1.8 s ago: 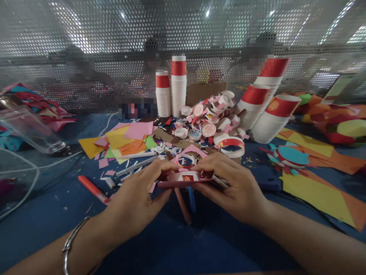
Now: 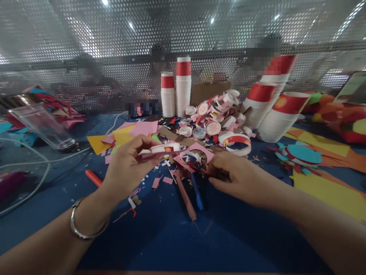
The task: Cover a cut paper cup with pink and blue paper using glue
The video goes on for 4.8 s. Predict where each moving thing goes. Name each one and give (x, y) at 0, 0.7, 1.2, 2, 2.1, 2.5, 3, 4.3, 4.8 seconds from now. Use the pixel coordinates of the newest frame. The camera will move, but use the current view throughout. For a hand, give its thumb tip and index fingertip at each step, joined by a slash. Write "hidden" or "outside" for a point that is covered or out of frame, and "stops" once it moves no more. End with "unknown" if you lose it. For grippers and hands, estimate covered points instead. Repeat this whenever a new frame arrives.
cut paper cup ring covered with pink paper: (160, 151) (179, 167) (181, 175) (189, 168) (188, 168) (183, 176) (173, 155) (177, 164) (178, 167)
small scissors: (217, 175) (222, 144) (216, 151) (221, 153) (218, 153) (209, 156) (210, 149) (206, 163) (207, 164)
left hand: (165, 156)/(160, 150) (166, 170)/(174, 173) (165, 170)/(176, 176) (182, 209)/(185, 158) (181, 199)/(171, 137) (189, 190)/(188, 181) (176, 164)/(177, 161) (179, 176)/(184, 172) (178, 176)/(183, 173)
right hand: (212, 178)/(215, 180) (211, 153)/(217, 159) (202, 169)/(211, 168) (203, 176)/(207, 168) (200, 179)/(202, 166) (196, 182)/(201, 173) (215, 147)/(217, 168) (202, 172)/(215, 185) (202, 172)/(211, 186)

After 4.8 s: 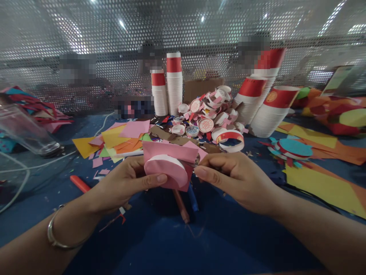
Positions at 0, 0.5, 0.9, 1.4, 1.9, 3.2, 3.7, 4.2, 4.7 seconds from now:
cut paper cup ring covered with pink paper: (168, 168) (170, 172) (172, 175) (174, 181) (175, 182) (170, 181) (170, 183) (170, 176) (172, 179)
small scissors: (197, 163) (198, 165) (196, 166) (193, 168) (193, 170) (193, 171) (190, 169) stops
left hand: (168, 178)/(173, 174) (174, 181)/(177, 186) (176, 186)/(186, 187) (176, 190)/(184, 190) (177, 193)/(185, 192) (173, 194)/(176, 182) (170, 193)/(169, 168) (173, 180)/(177, 167) (176, 184)/(177, 178)
right hand: (191, 173)/(203, 187) (191, 172)/(204, 187) (192, 172)/(201, 189) (191, 173)/(207, 191) (191, 175)/(209, 193) (190, 176)/(195, 187) (192, 173)/(209, 189) (193, 169)/(202, 184) (192, 170)/(208, 188)

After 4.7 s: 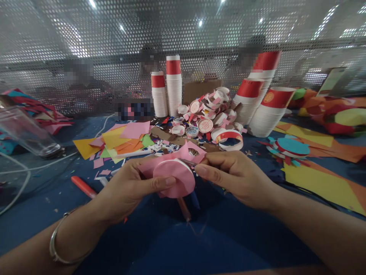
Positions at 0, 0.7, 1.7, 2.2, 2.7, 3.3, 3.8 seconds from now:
cut paper cup ring covered with pink paper: (173, 177) (169, 177) (166, 177) (168, 181) (170, 186) (171, 189) (170, 177)
small scissors: (192, 164) (191, 170) (191, 170) (191, 173) (191, 175) (190, 179) (193, 169)
left hand: (178, 182)/(178, 177) (176, 186)/(180, 175) (175, 186)/(179, 176) (175, 191)/(180, 183) (179, 194)/(186, 189) (181, 200)/(187, 197) (170, 184)/(174, 172)
right hand: (193, 167)/(208, 185) (192, 172)/(210, 188) (191, 175)/(215, 189) (190, 181)/(215, 190) (190, 183)/(212, 194) (189, 188)/(213, 195) (194, 173)/(220, 187)

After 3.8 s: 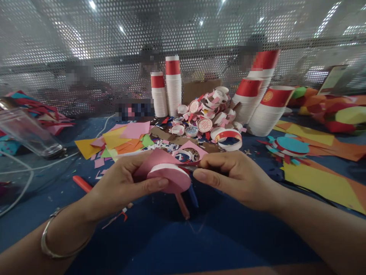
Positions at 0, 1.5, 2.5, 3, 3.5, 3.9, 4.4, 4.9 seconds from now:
cut paper cup ring covered with pink paper: (169, 176) (170, 173) (177, 162) (172, 166) (165, 164) stops
small scissors: (191, 168) (192, 167) (194, 158) (190, 162) (187, 163) stops
left hand: (168, 183)/(172, 171) (166, 181)/(168, 165) (161, 152)/(156, 148) (171, 157)/(173, 161) (173, 162)/(160, 154) (175, 164)/(157, 154) (174, 163)/(158, 153) (175, 163)/(161, 154)
right hand: (191, 172)/(217, 186) (191, 172)/(213, 187) (191, 162)/(213, 180) (187, 167)/(204, 182) (186, 169)/(199, 181) (185, 170)/(200, 183) (186, 170)/(201, 184) (187, 170)/(202, 184)

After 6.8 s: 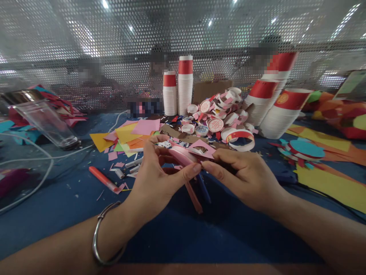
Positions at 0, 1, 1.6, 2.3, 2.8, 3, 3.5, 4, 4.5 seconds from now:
small scissors: (202, 158) (207, 159) (208, 156) (210, 156) (209, 154) stops
left hand: (202, 163)/(172, 143) (199, 170)/(170, 137) (195, 169)/(170, 136) (195, 169)/(171, 134) (190, 171)/(174, 134) (190, 170)/(176, 134) (191, 172)/(179, 134) (198, 172)/(172, 135) (197, 158)/(188, 146)
right hand: (204, 164)/(218, 178) (204, 162)/(215, 175) (204, 163)/(211, 175) (204, 161)/(216, 175) (206, 161)/(214, 175) (205, 159)/(214, 176) (205, 160)/(212, 174) (205, 159)/(212, 174) (205, 158)/(217, 175)

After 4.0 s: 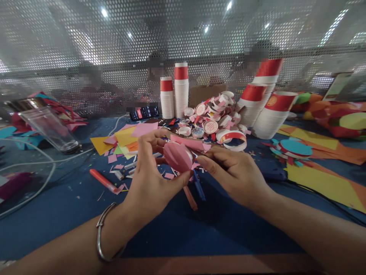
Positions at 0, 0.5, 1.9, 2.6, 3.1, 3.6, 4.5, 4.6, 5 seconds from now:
cut paper cup ring covered with pink paper: (178, 157) (178, 156) (182, 164) (176, 155) (177, 156) (176, 159) stops
left hand: (192, 171)/(167, 138) (190, 158)/(182, 148) (180, 149)/(188, 161) (184, 153)/(176, 147) (188, 158)/(175, 145) (190, 162)/(175, 144) (191, 168)/(178, 141) stops
right hand: (198, 159)/(205, 173) (198, 158)/(210, 173) (195, 162)/(205, 175) (197, 162)/(210, 175) (196, 163)/(197, 169) (195, 162)/(207, 176) (196, 162)/(211, 176) stops

